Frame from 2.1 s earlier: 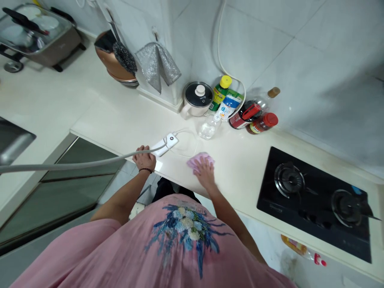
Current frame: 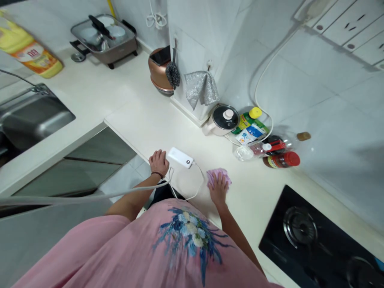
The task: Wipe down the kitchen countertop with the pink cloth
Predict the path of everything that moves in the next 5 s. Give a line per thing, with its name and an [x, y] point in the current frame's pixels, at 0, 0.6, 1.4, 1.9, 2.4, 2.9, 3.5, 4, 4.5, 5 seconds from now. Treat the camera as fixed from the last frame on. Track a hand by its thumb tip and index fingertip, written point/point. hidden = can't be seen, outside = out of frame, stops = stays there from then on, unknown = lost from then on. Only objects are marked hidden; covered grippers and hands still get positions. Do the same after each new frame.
pink cloth: [219, 177] [205, 187] [223, 209] [208, 185] [198, 168] [184, 166] [190, 136] [185, 165] [190, 162] [207, 168]
white power bank with cable: [181, 158] [181, 158] [171, 144] [143, 121] stops
left hand: [165, 161]/[165, 152] [165, 161]/[161, 149] [170, 152]/[168, 143] [146, 128]/[139, 123] [129, 128]/[124, 120] [131, 137]/[124, 129] [132, 136]/[125, 130] stops
right hand: [210, 184]/[214, 174] [195, 191]/[202, 183] [217, 202]/[227, 205] [201, 183]/[212, 181] [192, 172]/[201, 166] [176, 176]/[184, 165] [184, 143]/[192, 135] [179, 174]/[185, 164] [183, 169]/[191, 161] [223, 162]/[235, 169]

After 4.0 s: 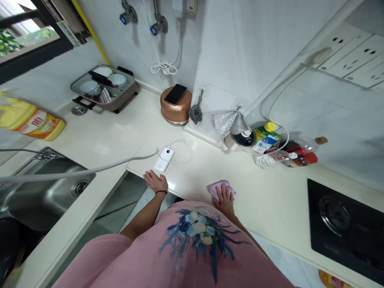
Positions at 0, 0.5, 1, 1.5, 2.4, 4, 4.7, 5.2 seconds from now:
pink cloth: [221, 190] [224, 185] [243, 187] [243, 187] [243, 187] [243, 187] [194, 172] [225, 174]
clear plastic spray bottle: [272, 160] [272, 160] [272, 160] [277, 159] [221, 188] [273, 172] stops
left hand: [161, 176]/[150, 170] [161, 176]/[150, 170] [161, 175]/[152, 169] [161, 174]/[151, 169] [161, 175]/[150, 171] [162, 175]/[150, 170] [147, 167]/[142, 161] [148, 166]/[141, 160]
right hand: [215, 199]/[216, 188] [216, 193]/[220, 182] [253, 177]/[263, 178] [269, 158]/[282, 166] [226, 184]/[221, 187] [252, 181]/[262, 181] [190, 182]/[191, 170] [221, 175]/[228, 169]

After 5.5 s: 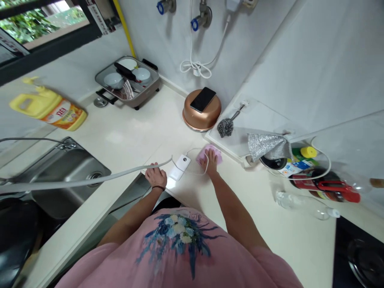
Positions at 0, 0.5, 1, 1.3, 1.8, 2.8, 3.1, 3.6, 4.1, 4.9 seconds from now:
pink cloth: [209, 156] [220, 161] [243, 188] [204, 169] [232, 190] [199, 191] [233, 214] [214, 199] [195, 190] [235, 200]
right hand: [202, 159]/[207, 151] [214, 166]/[218, 156] [236, 187]/[245, 182] [196, 175]/[200, 165] [224, 194]/[230, 184] [190, 201]/[192, 188] [224, 220]/[229, 208] [204, 206]/[209, 194] [184, 200]/[186, 186] [226, 199]/[235, 192]

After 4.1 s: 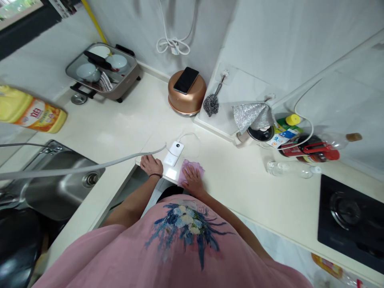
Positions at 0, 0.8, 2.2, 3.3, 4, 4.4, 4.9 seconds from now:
pink cloth: [191, 172] [230, 175] [236, 150] [221, 148] [203, 166] [204, 140] [195, 158]
right hand: [182, 183]/[183, 170] [222, 177]/[230, 169] [230, 149]/[235, 143] [215, 153]/[218, 144] [197, 175]/[197, 164] [199, 146]/[201, 137] [190, 166]/[189, 155]

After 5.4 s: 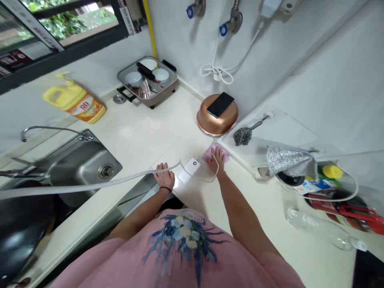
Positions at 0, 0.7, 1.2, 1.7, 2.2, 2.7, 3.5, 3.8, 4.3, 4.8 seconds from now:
pink cloth: [215, 154] [231, 203] [226, 198] [214, 208] [259, 244] [222, 196] [233, 172] [223, 166] [250, 207] [213, 152]
right hand: [208, 157]/[213, 149] [221, 207]/[228, 197] [216, 201]/[225, 193] [203, 214]/[209, 202] [242, 223]/[251, 223] [213, 204]/[216, 192] [223, 174]/[231, 167] [213, 170]/[218, 160] [241, 205]/[250, 200] [203, 157]/[208, 148]

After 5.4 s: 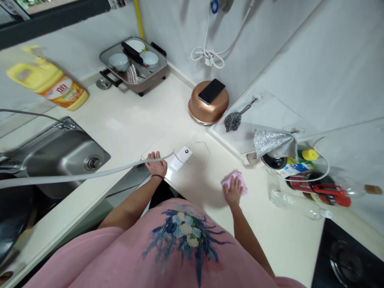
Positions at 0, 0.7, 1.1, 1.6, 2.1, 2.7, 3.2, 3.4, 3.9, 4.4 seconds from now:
pink cloth: [235, 183] [206, 161] [193, 185] [200, 162] [193, 173] [215, 197] [212, 203] [188, 185] [201, 194] [250, 214]
right hand: [227, 185]/[233, 178] [194, 166]/[200, 156] [185, 199]/[182, 187] [191, 171]/[192, 161] [182, 180]/[185, 168] [205, 207]/[207, 194] [203, 213]/[201, 201] [182, 198]/[176, 189] [193, 207]/[190, 195] [243, 206]/[252, 204]

